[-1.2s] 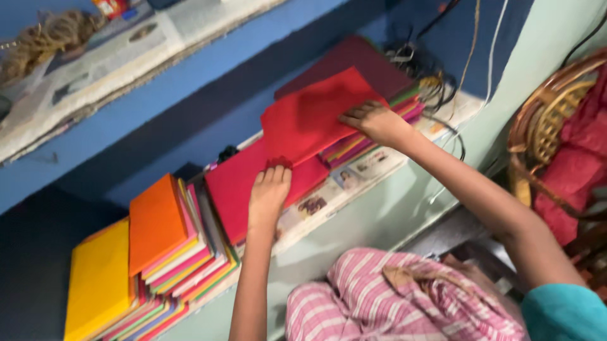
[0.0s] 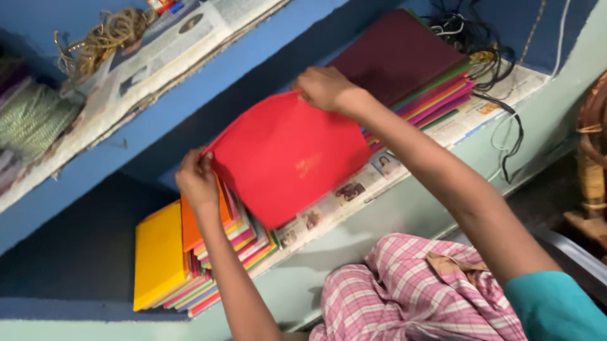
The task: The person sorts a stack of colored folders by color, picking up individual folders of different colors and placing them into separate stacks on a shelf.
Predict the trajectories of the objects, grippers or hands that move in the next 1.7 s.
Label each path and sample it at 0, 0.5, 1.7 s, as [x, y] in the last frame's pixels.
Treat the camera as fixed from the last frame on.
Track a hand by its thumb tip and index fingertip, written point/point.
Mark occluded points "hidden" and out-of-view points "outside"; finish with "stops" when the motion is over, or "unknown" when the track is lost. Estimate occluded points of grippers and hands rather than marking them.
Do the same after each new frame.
left hand: [208, 152]/[207, 149] [260, 189]/[258, 183] [262, 226]/[256, 217]
right hand: [299, 104]/[295, 97] [330, 158]/[319, 145] [341, 172]/[326, 161]

